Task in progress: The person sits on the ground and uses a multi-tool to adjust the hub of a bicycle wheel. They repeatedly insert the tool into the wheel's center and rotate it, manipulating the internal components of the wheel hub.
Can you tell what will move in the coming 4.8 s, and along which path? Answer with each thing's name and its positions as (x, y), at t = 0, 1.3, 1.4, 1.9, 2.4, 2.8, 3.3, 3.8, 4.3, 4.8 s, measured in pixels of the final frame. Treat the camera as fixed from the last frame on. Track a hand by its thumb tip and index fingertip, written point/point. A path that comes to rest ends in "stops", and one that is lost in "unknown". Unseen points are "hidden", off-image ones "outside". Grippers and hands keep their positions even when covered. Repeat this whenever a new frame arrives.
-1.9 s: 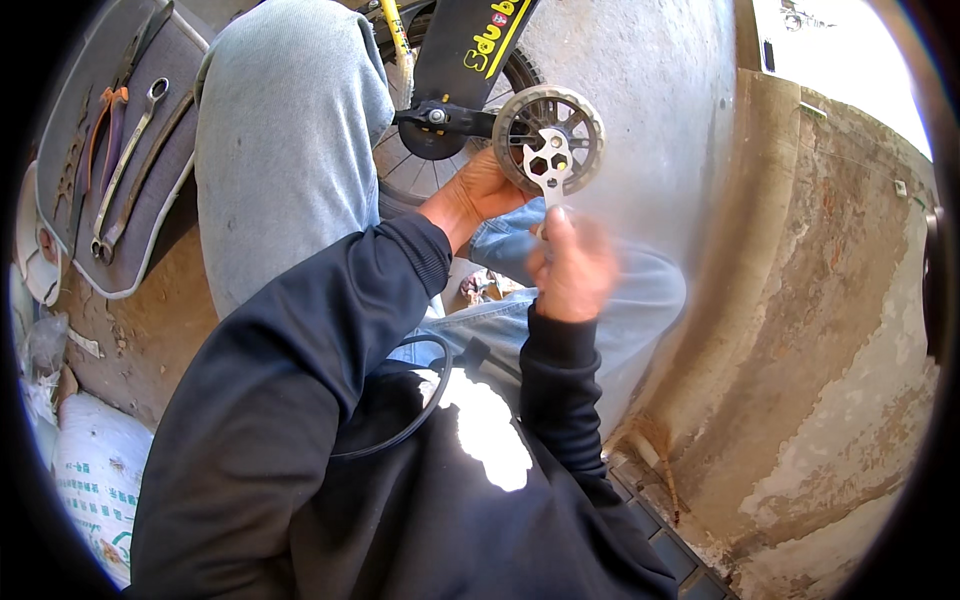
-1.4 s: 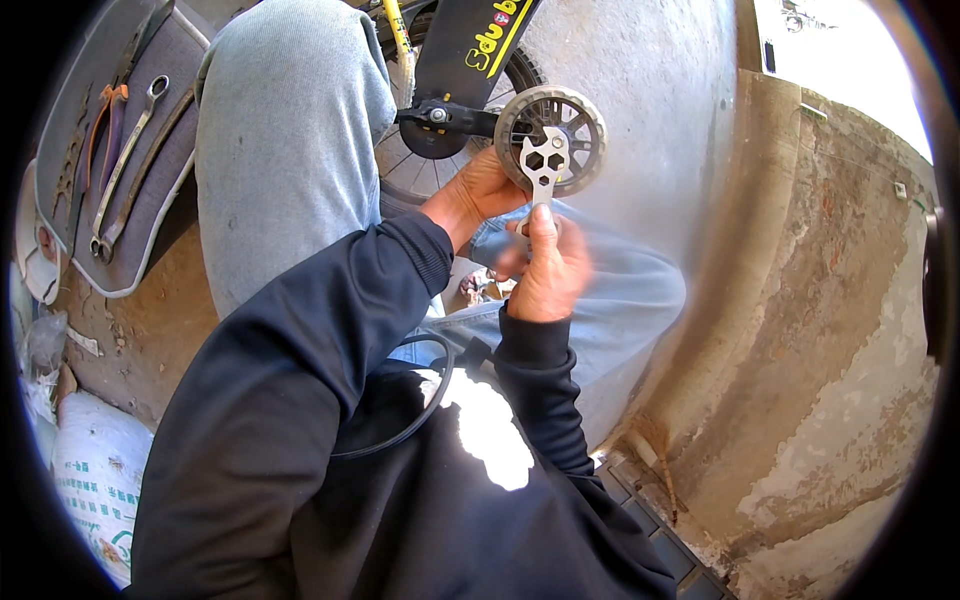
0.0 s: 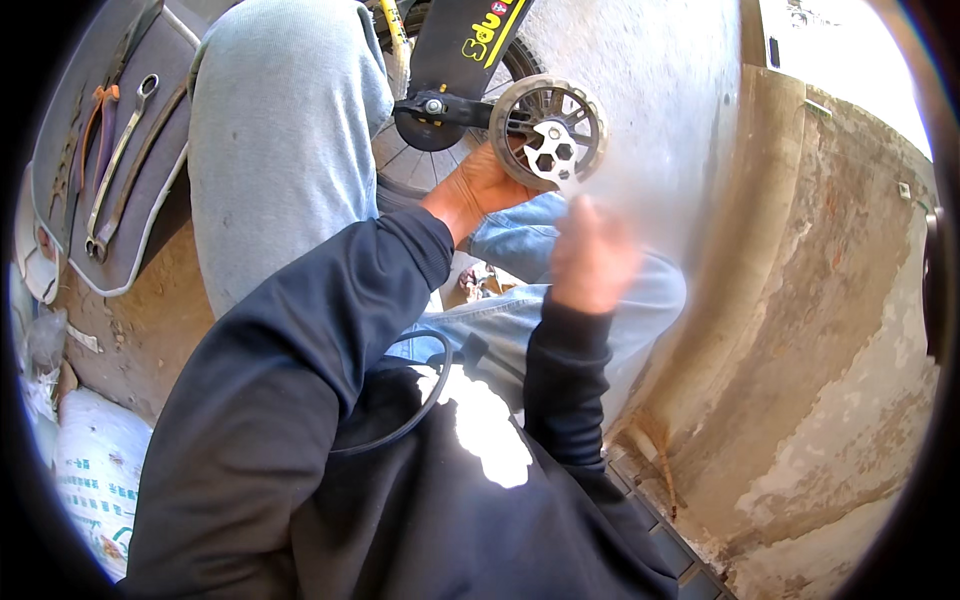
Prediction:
flat silver multi-hole wrench: (569, 186) (591, 179) (597, 172) (603, 110) (474, 60) (493, 144) (516, 156) (537, 168) stops
training wheel with black spokes: (549, 132) (550, 133) (550, 132) (551, 132) (534, 142) (543, 126) (538, 121) (497, 111) (445, 131) (444, 139)
left hand: (526, 125)/(556, 125) (529, 120)/(554, 116) (525, 118)/(555, 115) (526, 116)/(557, 116) (527, 118)/(556, 121) (487, 146)/(522, 146) (529, 129)/(552, 136) (500, 145)/(507, 157) (516, 146)/(518, 165) (521, 143)/(523, 165)
right hand: (581, 200)/(585, 207) (600, 188)/(607, 186) (606, 177)/(615, 172) (625, 68)/(625, 62) (451, 68)/(468, 41) (460, 197)/(467, 184) (536, 199)/(542, 189) (714, 212)/(711, 206) (512, 190)/(514, 198) (515, 183)/(525, 191)

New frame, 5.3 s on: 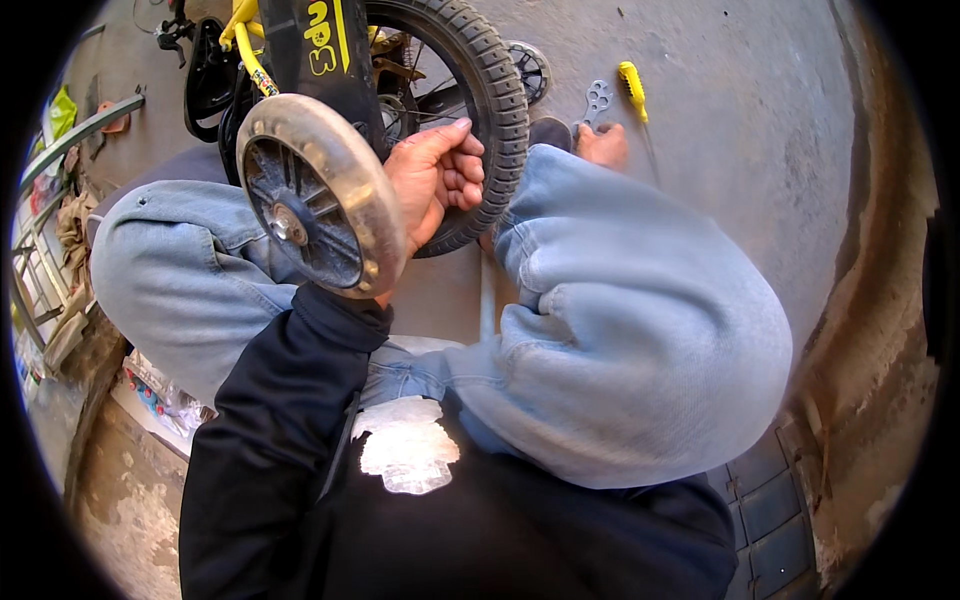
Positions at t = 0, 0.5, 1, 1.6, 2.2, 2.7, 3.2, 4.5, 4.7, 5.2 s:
flat silver multi-hole wrench: (591, 117) (590, 117) (648, 120) (726, 348) (352, 247) (351, 245) (328, 262) (442, 112) (437, 48) (233, 165)
training wheel with black spokes: (317, 198) (313, 201) (341, 162) (410, 85) (452, 77) (455, 80) (393, 120) (426, 99) (431, 100) (403, 117)
left hand: (457, 121)/(473, 150) (459, 121)/(475, 150) (457, 120)/(471, 148) (405, 103)/(430, 109) (430, 97)/(452, 91) (429, 100)/(454, 93) (392, 136)/(426, 153) (399, 104)/(442, 89) (401, 107)/(447, 85) (399, 106)/(432, 86)
right hand: (585, 128)/(600, 134) (579, 120)/(596, 124) (639, 115)/(645, 119) (790, 256)/(753, 227) (408, 208)/(431, 169) (410, 212)/(433, 194) (389, 225)/(404, 223) (521, 81)/(560, 104) outside (252, 160)/(275, 124)

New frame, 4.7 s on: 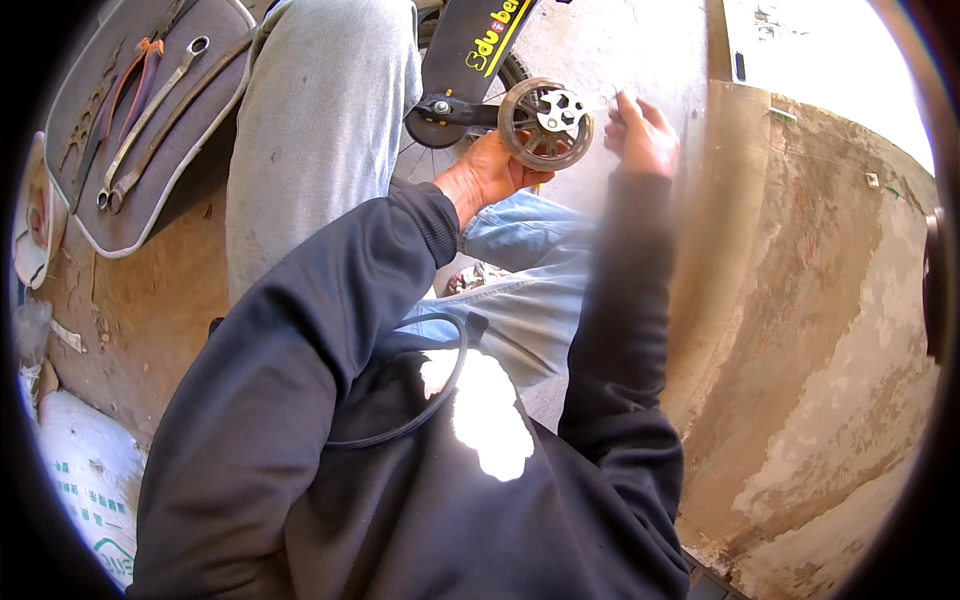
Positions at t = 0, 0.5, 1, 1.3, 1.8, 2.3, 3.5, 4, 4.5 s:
flat silver multi-hole wrench: (597, 111) (479, 63) (525, 181) (539, 182) (526, 234) (554, 223) (522, 158) (526, 163) (563, 162)
left hand: (529, 117)/(550, 122) (520, 115)/(542, 117) (528, 133)/(563, 150) (531, 136)/(565, 157) (559, 177)/(565, 201) (554, 102)/(539, 103) (522, 75)/(505, 84) (523, 78)/(510, 81) (522, 76)/(511, 78)
right hand: (622, 93)/(624, 98) (443, 68)/(463, 63) (482, 208)/(477, 180) (517, 190)/(532, 181) (566, 231)/(524, 221) (576, 230)/(561, 227) (514, 168)/(510, 173) (521, 171)/(518, 176) (566, 173)/(564, 178)

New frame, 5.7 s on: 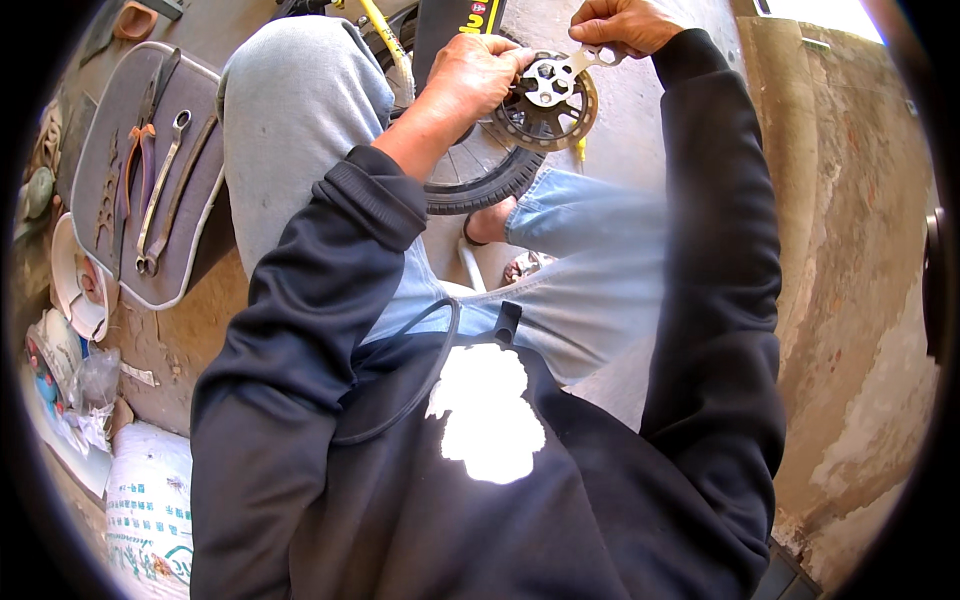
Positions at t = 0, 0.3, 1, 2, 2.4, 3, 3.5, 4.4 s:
flat silver multi-hole wrench: (578, 63) (570, 63) (681, 59) (683, 129) (651, 131) (613, 135) (553, 105) (529, 89)
training wheel with black spokes: (546, 100) (546, 101) (538, 99) (510, 96) (521, 97) (526, 99) (482, 109) (452, 129)
left hand: (530, 57)/(524, 59) (551, 61)/(534, 46) (500, 3)/(507, 29) (567, 43)/(543, 63) (574, 42)/(538, 68) (592, 11)/(525, 57) outside/(504, 63) (467, 12)/(444, 52)
right hand: (574, 32)/(578, 39) (556, 18)/(578, 35) (695, 42)/(687, 59) (702, 107)/(688, 116) (764, 164)/(751, 150) (615, 116)/(598, 117) (559, 113)/(542, 123) (555, 100)/(530, 119)

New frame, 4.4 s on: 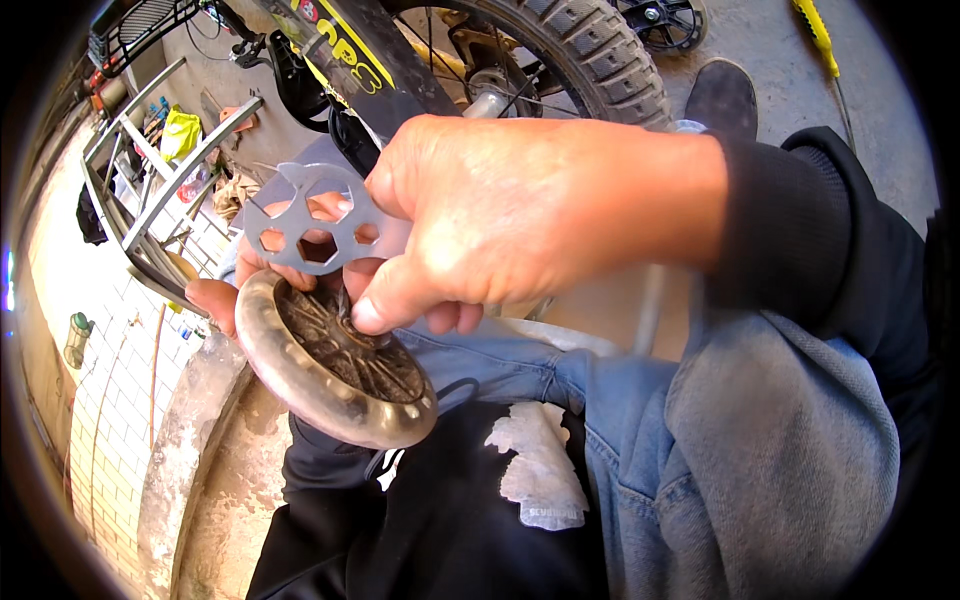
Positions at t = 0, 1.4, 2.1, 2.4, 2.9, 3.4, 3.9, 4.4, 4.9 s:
flat silver multi-hole wrench: (390, 232) (603, 82) hidden (467, 558) (470, 423) (478, 339) (460, 283) (518, 323) (505, 264)
training wheel with black spokes: (336, 357) (347, 325) (436, 229) (477, 181) (478, 165) (471, 188) (448, 205) (449, 213) (449, 202)
left hand: (229, 264)/(304, 217) (193, 245)/(327, 249) (268, 187)/(406, 160) (342, 115)/(457, 107) (321, 90)/(459, 80) (295, 134)/(468, 95) (267, 170)/(449, 113) (258, 196)/(456, 113) (266, 177)/(455, 102)
right hand: (370, 325)/(415, 301) (591, 159)/(540, 132) unknown

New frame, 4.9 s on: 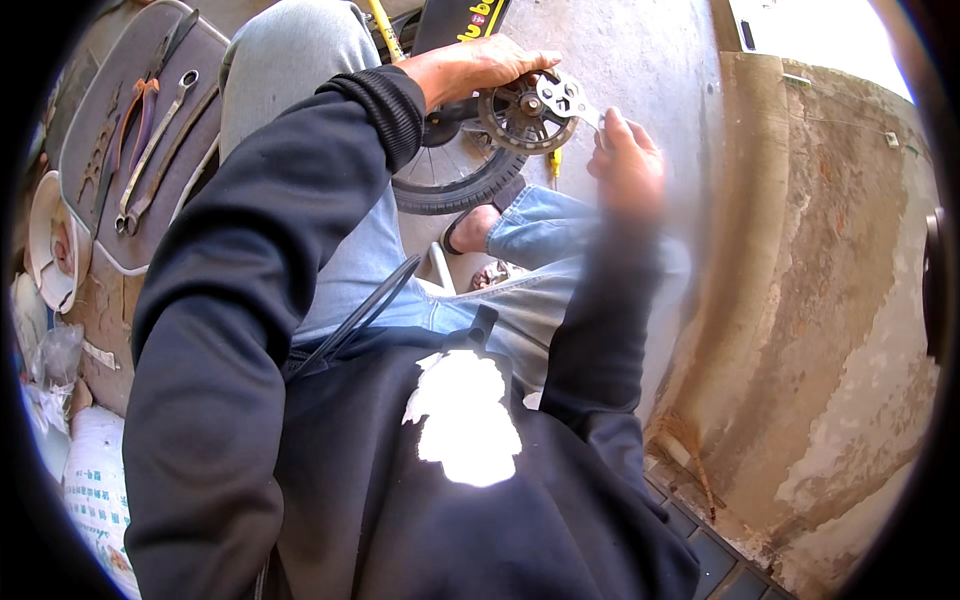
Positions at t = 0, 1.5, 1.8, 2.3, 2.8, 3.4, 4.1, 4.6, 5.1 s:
flat silver multi-hole wrench: (588, 114) (579, 140) (582, 102) (574, 133) (546, 150) (519, 150) (525, 149) (524, 150) (577, 128)
right hand: (613, 116)/(608, 124) (599, 150)/(588, 167) (613, 89)/(606, 97) (606, 143)/(598, 148) (562, 173)/(555, 177) (528, 174)/(513, 186) (520, 174)/(513, 178) (522, 173)/(507, 181) (616, 138)/(606, 149)

